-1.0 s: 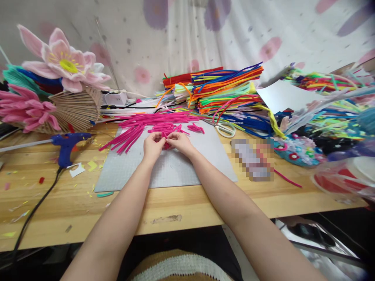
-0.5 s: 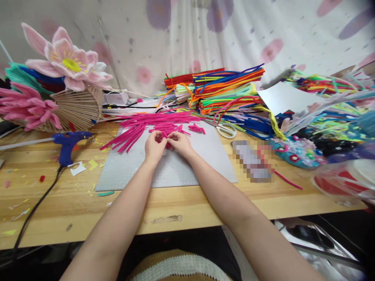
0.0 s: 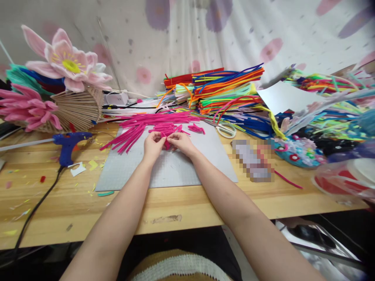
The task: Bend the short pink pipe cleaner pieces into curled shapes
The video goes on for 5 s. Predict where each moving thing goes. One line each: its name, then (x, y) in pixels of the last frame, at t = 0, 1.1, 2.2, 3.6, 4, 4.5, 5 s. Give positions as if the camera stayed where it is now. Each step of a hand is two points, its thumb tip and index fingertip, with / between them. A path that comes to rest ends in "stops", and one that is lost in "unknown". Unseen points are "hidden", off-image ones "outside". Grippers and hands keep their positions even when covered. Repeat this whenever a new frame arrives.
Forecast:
left hand: (167, 138)/(163, 135) (163, 132)/(159, 133) (168, 134)/(167, 136) (166, 130)/(168, 136) (167, 132)/(168, 136) (169, 136)/(163, 143) (172, 134)/(167, 141)
right hand: (167, 140)/(166, 141) (165, 141)/(166, 143) (163, 144)/(168, 146) (167, 144)/(167, 146) (165, 144)/(166, 146) (173, 137)/(177, 139) (169, 131)/(177, 130)

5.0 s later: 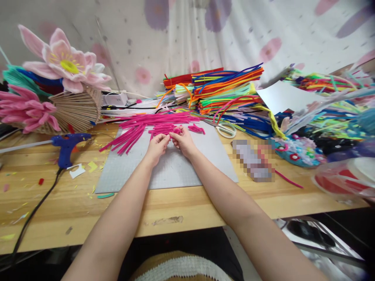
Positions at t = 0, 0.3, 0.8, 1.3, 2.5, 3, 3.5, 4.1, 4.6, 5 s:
short pink pipe cleaner piece: (170, 137) (169, 138) (168, 138) (167, 138) (164, 139) (163, 139) (161, 142) (167, 141) stops
left hand: (173, 134)/(167, 141) (173, 135)/(167, 142) (169, 133)/(165, 140) (167, 137)/(166, 140) (167, 133)/(163, 136) (168, 131)/(163, 136) (163, 130)/(158, 132) (166, 135)/(166, 135) stops
right hand: (169, 132)/(177, 131) (164, 132)/(172, 137) (167, 130)/(172, 134) (168, 130)/(175, 134) (165, 143)/(166, 145) (163, 140)/(166, 143) (163, 141)/(165, 143) (168, 137)/(170, 138) stops

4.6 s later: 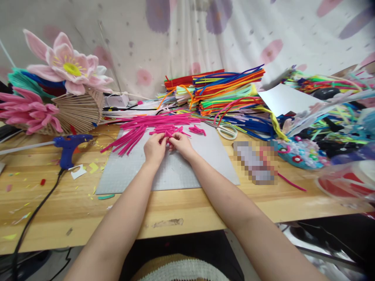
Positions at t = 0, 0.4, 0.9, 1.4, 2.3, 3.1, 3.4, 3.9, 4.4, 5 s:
left hand: (167, 138)/(168, 137) (166, 138)/(168, 137) (166, 137)/(167, 136) (165, 137)/(165, 137) (167, 131)/(161, 137) (166, 133)/(165, 136) (167, 134)/(165, 137) (167, 129)/(165, 134) (165, 129)/(164, 135) (150, 125)/(154, 134)

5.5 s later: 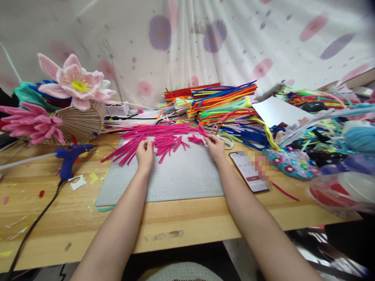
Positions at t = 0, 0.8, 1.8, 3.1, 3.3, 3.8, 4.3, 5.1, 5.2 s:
short pink pipe cleaner piece: (202, 132) (197, 140) stops
right hand: (204, 137)/(203, 136) (201, 143)/(204, 134) (185, 151)/(179, 143) (181, 149)/(177, 144) (181, 148)/(177, 144) (176, 152)/(173, 139) (177, 146)/(177, 148) (174, 152)/(175, 153) (174, 152)/(176, 152)

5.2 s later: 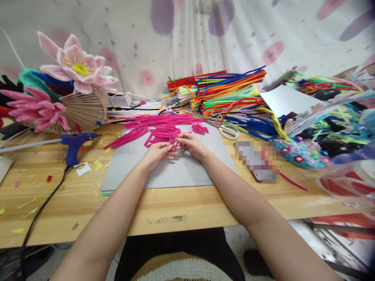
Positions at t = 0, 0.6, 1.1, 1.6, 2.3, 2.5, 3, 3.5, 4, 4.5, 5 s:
short pink pipe cleaner piece: (200, 128) (200, 128) (200, 128) (199, 126) (215, 121) (210, 117) (206, 120) (203, 124) (197, 127) (197, 119) (206, 119)
short pink pipe cleaner piece: (175, 143) (175, 143) (174, 146) (167, 144) stops
left hand: (174, 146)/(175, 147) (170, 140)/(171, 141) (177, 144)/(175, 145) (169, 140)/(168, 141) stops
right hand: (177, 140)/(178, 140) (175, 141)/(177, 143) (176, 139)/(178, 141) (200, 130)/(201, 132) (205, 123)/(209, 125) (205, 123)/(211, 128) (198, 127)/(205, 131) (196, 131)/(200, 134) (195, 132)/(196, 132) (199, 127)/(199, 126) (204, 120)/(206, 129)

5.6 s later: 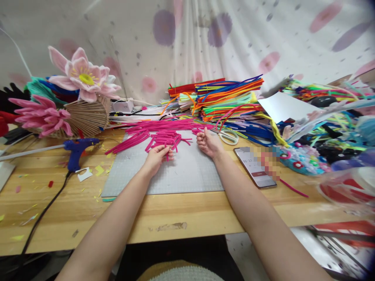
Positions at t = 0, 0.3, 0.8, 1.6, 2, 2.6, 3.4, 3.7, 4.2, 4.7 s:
short pink pipe cleaner piece: (168, 151) (168, 152) (174, 150) (173, 146) (175, 145) (176, 148) stops
left hand: (171, 147)/(172, 148) (172, 147)/(172, 148) (177, 150)/(177, 152) (175, 152)/(177, 154) (179, 151)/(179, 153) (180, 150)/(183, 152) (181, 152)/(185, 155) (180, 151)/(186, 154) (179, 149)/(184, 152) (178, 148)/(183, 152)
right hand: (204, 125)/(202, 136) (200, 128)/(199, 138) (175, 146)/(178, 148) (175, 145)/(175, 146) (178, 143)/(179, 145) (177, 141)/(177, 144) stops

